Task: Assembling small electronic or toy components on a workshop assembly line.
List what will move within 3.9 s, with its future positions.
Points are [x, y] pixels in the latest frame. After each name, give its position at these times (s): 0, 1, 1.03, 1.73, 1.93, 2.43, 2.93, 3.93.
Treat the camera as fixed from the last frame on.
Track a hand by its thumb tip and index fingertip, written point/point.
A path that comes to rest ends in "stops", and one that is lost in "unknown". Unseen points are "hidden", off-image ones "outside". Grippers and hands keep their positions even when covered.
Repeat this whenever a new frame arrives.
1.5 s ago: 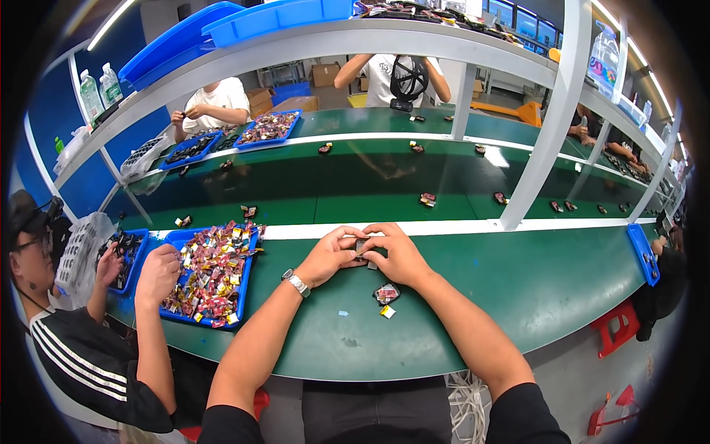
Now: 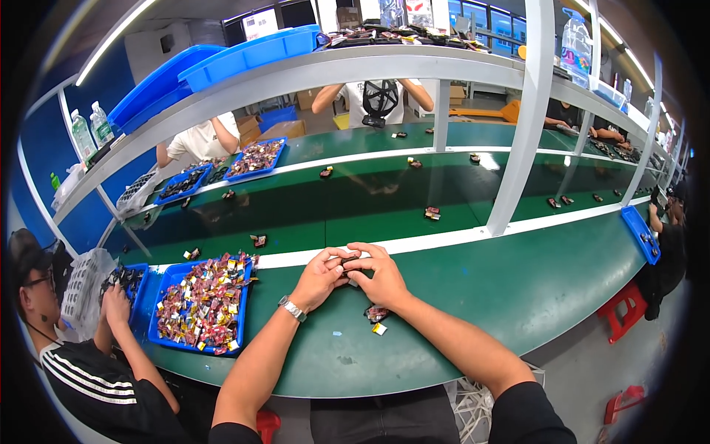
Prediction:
black casing with red circuit board and battery: [348, 264] [359, 260] [360, 260] [342, 256] [339, 255] [344, 258] [353, 260] [380, 226]
left hand: [344, 267]/[347, 255] [340, 267]/[340, 255] [340, 267]/[340, 255] [348, 264]/[351, 252] [342, 262]/[344, 250] [342, 265]/[346, 253] [344, 265]/[346, 256] [294, 248]/[294, 243]
right hand: [351, 274]/[347, 267] [347, 272]/[343, 265] [348, 272]/[344, 264] [355, 269]/[350, 262] [352, 272]/[345, 261] [352, 269]/[350, 260] [352, 267]/[352, 259] [386, 217]/[392, 211]

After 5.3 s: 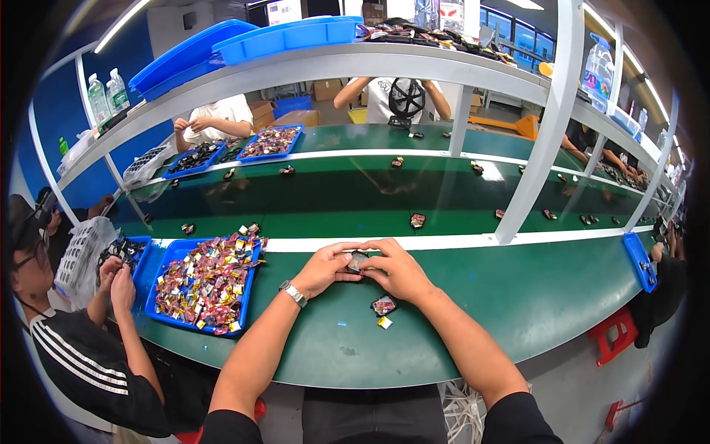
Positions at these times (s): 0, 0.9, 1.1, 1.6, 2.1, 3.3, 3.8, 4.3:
black casing with red circuit board and battery: [357, 262] [364, 268] [365, 269] [370, 261] [370, 260] [371, 254] [368, 251] [364, 250]
left hand: [352, 255]/[362, 248] [360, 268]/[368, 255] [359, 266]/[366, 258] [358, 262]/[363, 252] [357, 263]/[361, 252] stops

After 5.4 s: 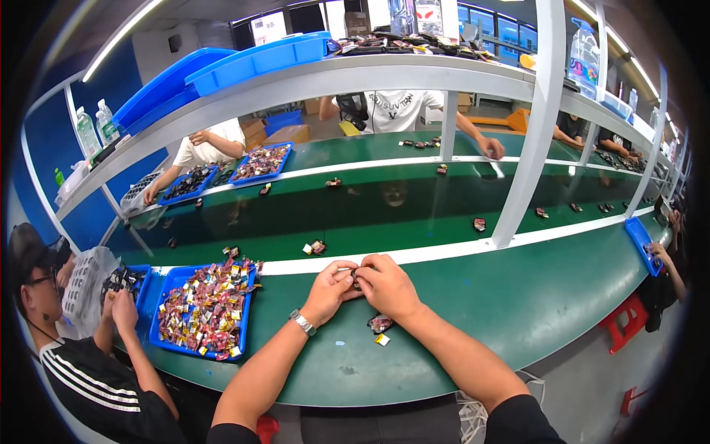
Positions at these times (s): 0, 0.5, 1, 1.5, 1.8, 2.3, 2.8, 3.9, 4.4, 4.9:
black casing with red circuit board and battery: [356, 279] [355, 278] [356, 279] [360, 279] [372, 252] [413, 232] stops
black casing with red circuit board and battery: [316, 248] [316, 248] [316, 248] [316, 248] [316, 248] [306, 251] [300, 317] [342, 291] [352, 291] [349, 291]
left hand: [352, 276]/[356, 266] [353, 277]/[357, 268] [355, 277]/[358, 269] [355, 275]/[357, 270] [340, 264]/[340, 255] [331, 257]/[333, 254] [349, 273]/[361, 268] [351, 279]/[359, 266] [354, 284]/[361, 271] [350, 280]/[359, 268]
right hand: [362, 280]/[361, 274] [363, 283]/[363, 276] [362, 282]/[365, 276] [362, 277]/[362, 267] [376, 244]/[379, 240] [356, 248]/[364, 230] [371, 287]/[357, 261] [363, 285]/[362, 280] [362, 292]/[360, 288] [361, 285]/[358, 281]

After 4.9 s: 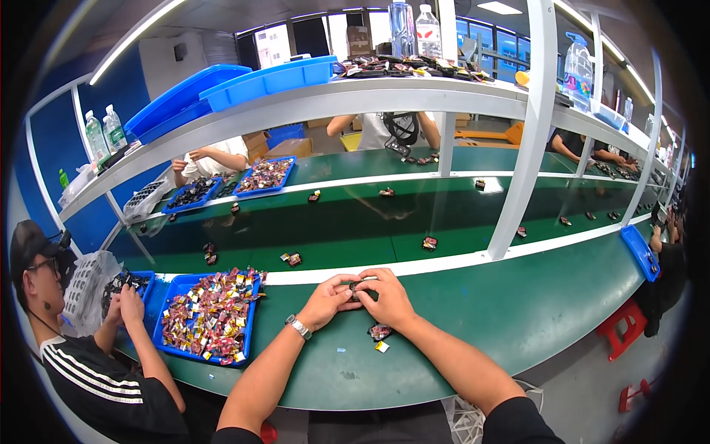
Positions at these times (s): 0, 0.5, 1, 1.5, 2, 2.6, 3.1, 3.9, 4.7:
black casing with red circuit board and battery: [356, 291] [352, 290] [347, 285] [336, 283] [338, 288] [344, 285] [352, 287] [347, 283] [389, 242]
left hand: [351, 290]/[359, 279] [351, 290]/[360, 280] [353, 287]/[359, 277] [350, 285]/[356, 274] [351, 286]/[358, 276] [350, 283]/[356, 276] [353, 289]/[358, 278] [353, 289]/[359, 277] [336, 275]/[338, 263]
right hand: [361, 295]/[359, 291] [361, 295]/[359, 291] [357, 296]/[353, 288] [357, 293]/[351, 284] [360, 287]/[360, 281] [358, 288]/[359, 276] [360, 287]/[361, 279] [360, 291]/[359, 287] [388, 252]/[393, 236]

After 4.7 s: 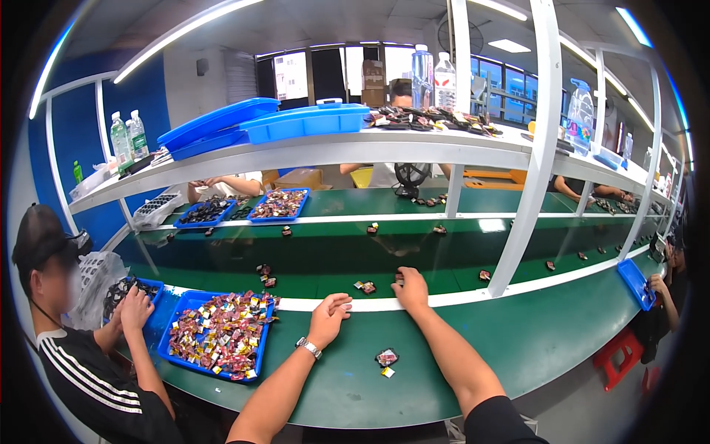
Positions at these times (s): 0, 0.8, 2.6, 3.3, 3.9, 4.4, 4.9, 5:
black casing with red circuit board and battery: [398, 279] [469, 273] stops
black casing with red circuit board and battery: [366, 287] [363, 323] [368, 318] [373, 319] [372, 316] stops
left hand: [344, 306]/[346, 296] [353, 312]/[366, 314] [360, 320]/[366, 310] [362, 325]/[368, 314] [358, 321]/[364, 311] stops
right hand: [392, 288]/[398, 273] [369, 333]/[359, 304] [373, 329]/[374, 323] [368, 330]/[367, 327] [367, 325]/[365, 320] [364, 324]/[361, 318] stops

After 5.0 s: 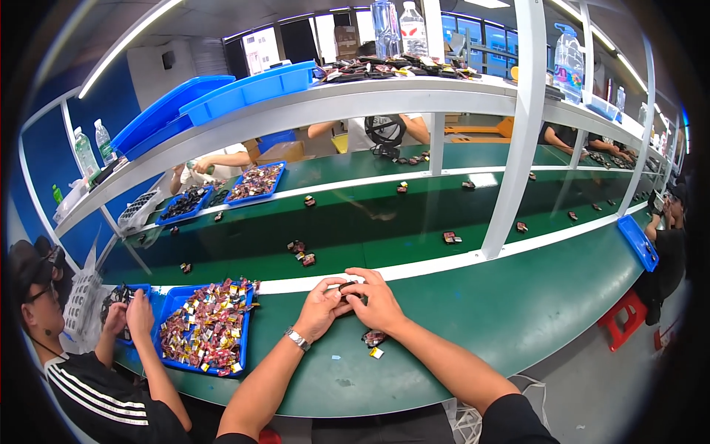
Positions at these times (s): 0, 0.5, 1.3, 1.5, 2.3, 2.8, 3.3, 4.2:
black casing with red circuit board and battery: [348, 290] [342, 293] [350, 295] [362, 284] [408, 241] stops
black casing with red circuit board and battery: [374, 337] [374, 337] [374, 337] [374, 337] [375, 344] [362, 314] [352, 303] [355, 303]
left hand: [339, 292]/[344, 282] [340, 295]/[344, 282] [343, 292]/[345, 287] [338, 288]/[339, 280] [343, 290]/[346, 286] [358, 308]/[365, 301] [348, 299]/[359, 287] [350, 301]/[359, 291]
right hand: [350, 298]/[344, 292] [350, 296]/[349, 289] [353, 292]/[349, 283] [368, 271]/[366, 265] [378, 330]/[378, 327] [366, 302]/[365, 299] [365, 308]/[359, 299] [363, 311]/[362, 305]

